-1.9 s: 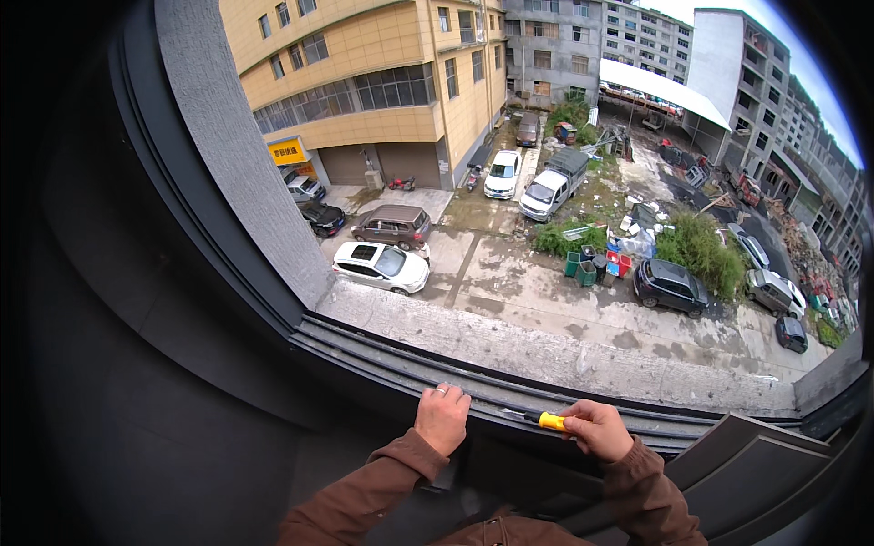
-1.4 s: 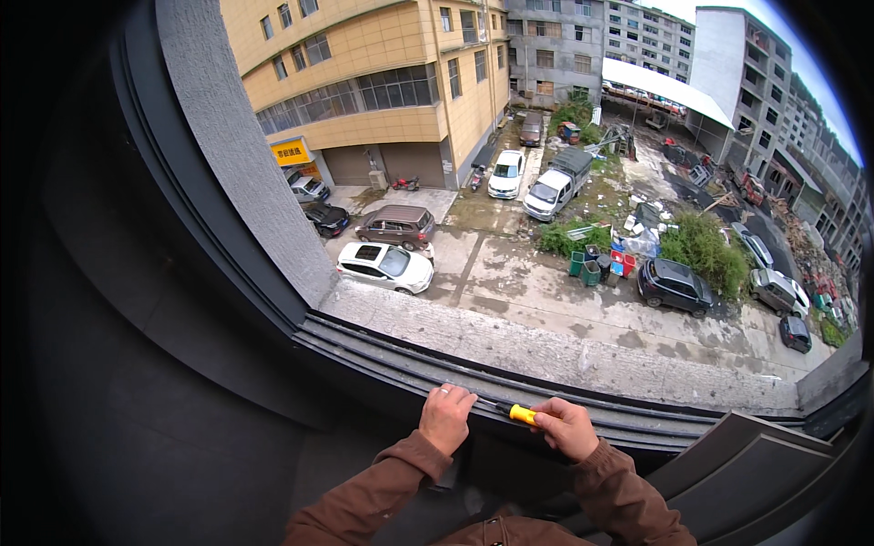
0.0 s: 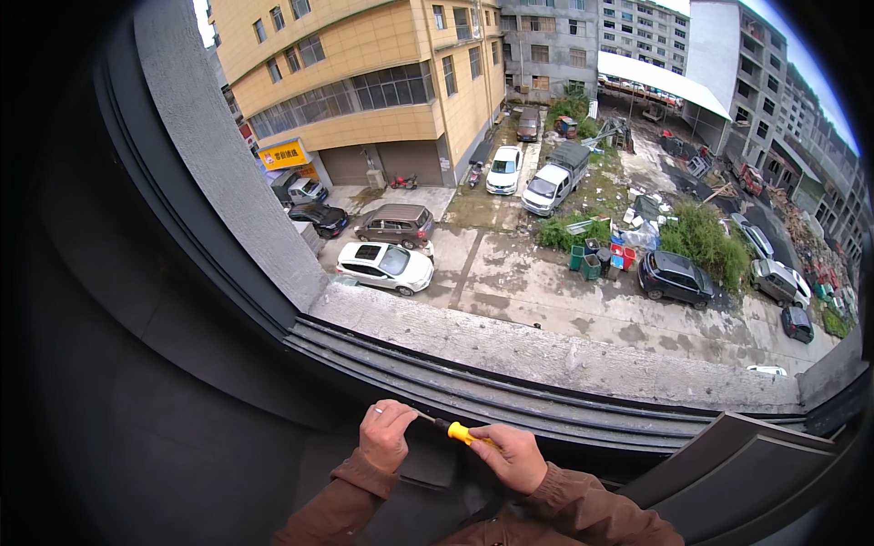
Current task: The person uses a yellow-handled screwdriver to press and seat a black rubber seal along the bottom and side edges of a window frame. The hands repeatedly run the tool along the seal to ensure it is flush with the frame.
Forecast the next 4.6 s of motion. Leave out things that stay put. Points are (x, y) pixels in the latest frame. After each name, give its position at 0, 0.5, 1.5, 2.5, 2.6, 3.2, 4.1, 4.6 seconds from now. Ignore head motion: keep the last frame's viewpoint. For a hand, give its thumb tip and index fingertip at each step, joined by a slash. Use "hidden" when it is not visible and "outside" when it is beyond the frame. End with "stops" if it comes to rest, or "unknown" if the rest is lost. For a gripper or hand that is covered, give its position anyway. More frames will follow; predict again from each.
yellow-handled screwdriver: (456, 430) (520, 415) (525, 415) (495, 413) (492, 412) (517, 401) (515, 399) (517, 415)
left hand: (401, 426)/(411, 418) (433, 413)/(444, 397) (427, 404)/(435, 397) (431, 405)/(440, 396) (431, 404)/(440, 396) (413, 383)/(423, 376) (420, 383)/(433, 372) (429, 405)/(442, 399)
right hand: (469, 450)/(470, 438) (536, 418)/(531, 416) (541, 414)/(534, 415) (513, 416)/(507, 414) (509, 415)/(505, 413) (539, 398)/(530, 397) (539, 395)/(530, 395) (539, 412)/(532, 412)

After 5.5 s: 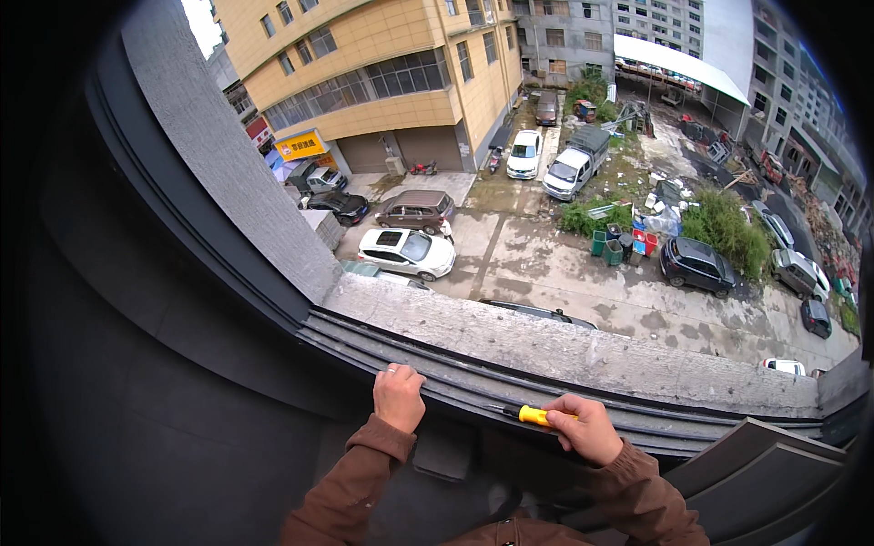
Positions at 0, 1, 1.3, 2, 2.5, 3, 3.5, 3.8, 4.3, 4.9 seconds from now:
yellow-handled screwdriver: (529, 414) (515, 407) (480, 397) (637, 420) (578, 406) (624, 416) (560, 404) (601, 410) (571, 391) (564, 407)
left hand: (415, 383)/(425, 377) (423, 384)/(435, 378) (432, 387)/(443, 378) (453, 382)/(462, 373) (514, 405)/(531, 388) (498, 399)/(515, 390) (505, 398)/(525, 384) (488, 393)/(503, 380) (507, 392)/(522, 371) (501, 400)/(521, 389)
right hand: (547, 413)/(540, 412) (529, 405)/(524, 405) (501, 393)/(495, 394) (658, 419)/(650, 418) (599, 406)/(590, 404) (643, 414)/(634, 413) (588, 397)/(578, 395) (622, 408)/(612, 407) (598, 394)/(585, 392) (589, 403)/(579, 403)

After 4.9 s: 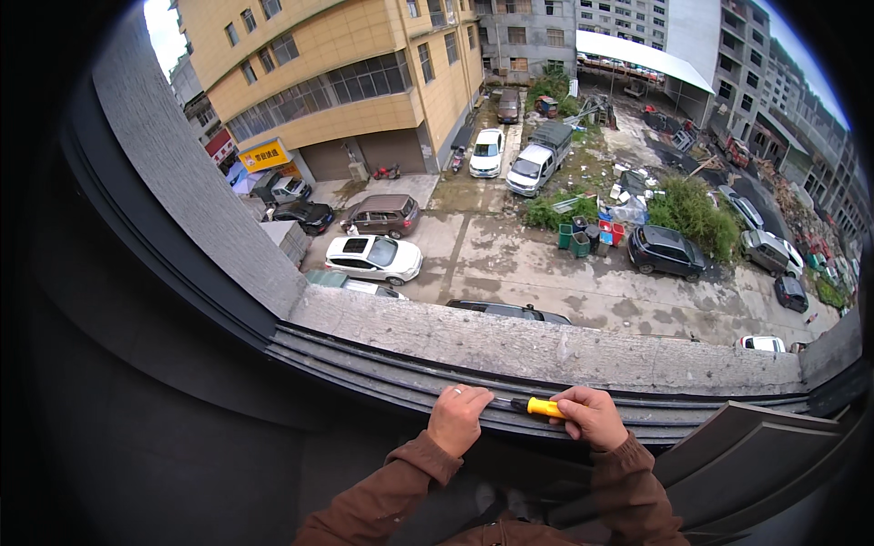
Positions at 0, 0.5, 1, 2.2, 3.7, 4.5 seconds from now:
yellow-handled screwdriver: (538, 405) (612, 415) (560, 408) (574, 394) (574, 391) (578, 400)
left hand: (473, 404)/(492, 392) (469, 407)/(485, 397) (479, 409)/(500, 396) (472, 385)/(490, 368) (483, 392)/(502, 370) (467, 400)/(488, 381)
right hand: (563, 400)/(553, 400) (633, 414)/(625, 413) (581, 405)/(573, 407) (601, 392)/(589, 391) stops

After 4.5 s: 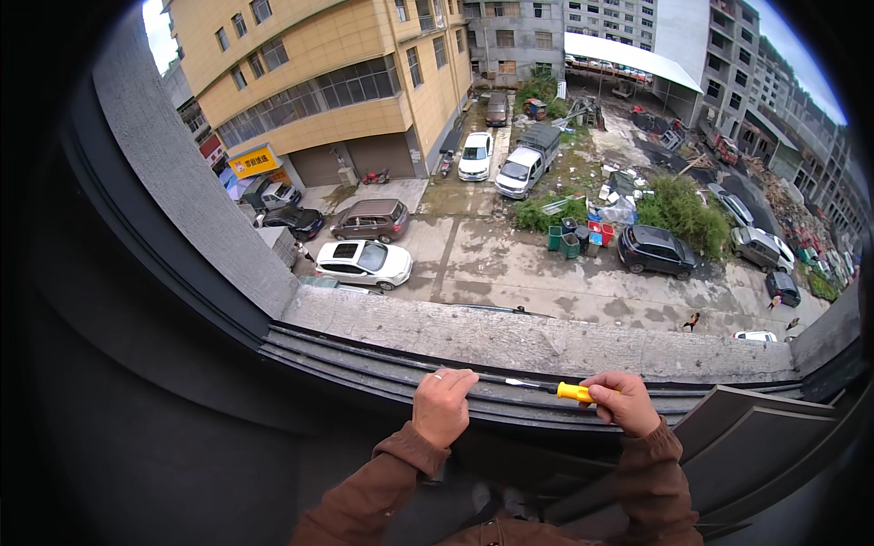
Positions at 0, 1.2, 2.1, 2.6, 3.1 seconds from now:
yellow-handled screwdriver: (567, 390) (535, 399) (542, 395) (542, 396) (561, 393)
left hand: (457, 392)/(478, 372) (468, 398)/(487, 386) (466, 399)/(487, 382) (471, 399)/(491, 385) (455, 392)/(477, 379)
right hand: (591, 386)/(581, 385) (559, 393)/(549, 392) (564, 387)/(554, 388) (564, 390)/(555, 391) (581, 386)/(572, 387)

